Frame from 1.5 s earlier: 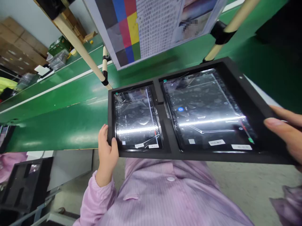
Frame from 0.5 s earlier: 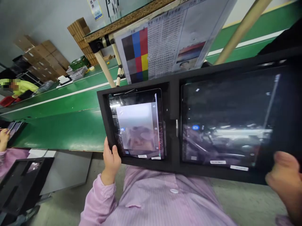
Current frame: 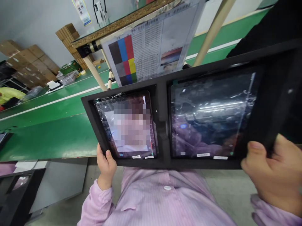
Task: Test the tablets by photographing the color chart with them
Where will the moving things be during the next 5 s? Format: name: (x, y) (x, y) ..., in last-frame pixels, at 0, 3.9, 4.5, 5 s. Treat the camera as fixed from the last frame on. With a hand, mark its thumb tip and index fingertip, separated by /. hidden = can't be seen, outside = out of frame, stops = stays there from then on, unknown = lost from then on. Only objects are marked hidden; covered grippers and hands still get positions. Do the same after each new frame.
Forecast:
black foam tray: (164, 124) (158, 129) stops
black tablet: (126, 127) (135, 134) stops
black tablet: (212, 116) (187, 125) stops
white foam strip: hidden hidden (256, 77) (249, 126)
left hand: (108, 151)/(99, 142) (123, 152)/(125, 148) (129, 147)/(135, 143) (163, 100)/(163, 98)

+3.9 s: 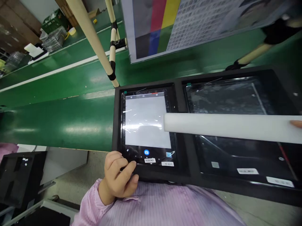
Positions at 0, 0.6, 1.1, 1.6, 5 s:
black tablet: (231, 129) (231, 129) (231, 129) (237, 135) (251, 90)
left hand: (134, 173)/(136, 165) (142, 164)/(151, 162) (209, 91)/(206, 85) (214, 72)/(209, 71) (194, 143)/(167, 86)

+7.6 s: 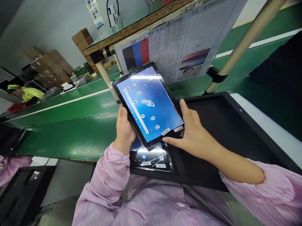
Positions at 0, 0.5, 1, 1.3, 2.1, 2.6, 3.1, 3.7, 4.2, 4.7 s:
black tablet: (148, 104) (152, 101) (157, 102) (156, 102) (156, 103) (160, 103) (164, 105) (154, 102) (156, 102) (158, 101)
left hand: (124, 105)/(128, 101) (129, 107)/(133, 101) (132, 109)/(134, 104) (130, 109)/(132, 103) (133, 109)/(134, 104) (134, 110)/(135, 105) (138, 111)/(139, 106) (128, 109)/(130, 104) (128, 110)/(129, 103) (124, 111)/(125, 103)
right hand: (161, 136)/(183, 99) (157, 149)/(155, 125) (178, 138)/(167, 116) (173, 140)/(164, 120) (161, 149)/(154, 131) (154, 148)/(151, 126) (163, 149)/(162, 121) (168, 149)/(160, 139) (203, 128)/(205, 101) unknown

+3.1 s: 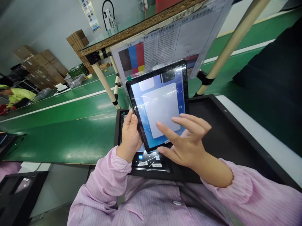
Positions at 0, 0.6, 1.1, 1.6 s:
black tablet: (159, 105) (149, 102) (152, 102) (154, 102)
left hand: (135, 112)/(135, 107) (125, 110)/(127, 105) (125, 111)/(126, 104) (121, 111)/(122, 104)
right hand: (159, 148)/(158, 121) (164, 148)/(156, 138) (195, 127)/(197, 102) unknown

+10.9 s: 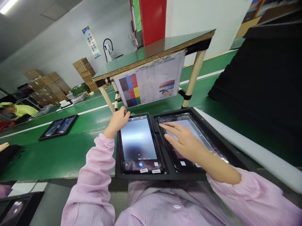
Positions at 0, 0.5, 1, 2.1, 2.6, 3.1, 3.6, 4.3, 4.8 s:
black tablet: (139, 143) (137, 148) (154, 128) (160, 120) (162, 120) (160, 119) (144, 140) (148, 144) (139, 141)
left hand: (128, 113)/(127, 115) (121, 162)/(103, 143) (149, 158)/(121, 141) (155, 153)/(128, 136) (158, 153)/(127, 137) (157, 153)/(126, 136) (117, 149)/(114, 138) (121, 151)/(119, 141) (120, 140)/(119, 134)
right hand: (166, 134)/(160, 126) (160, 142)/(145, 144) (183, 125)/(166, 128) (179, 121)/(162, 120) (175, 123)/(159, 120) (178, 121)/(161, 119) (171, 129)/(158, 114) (174, 135)/(170, 110) (199, 114)/(189, 105)

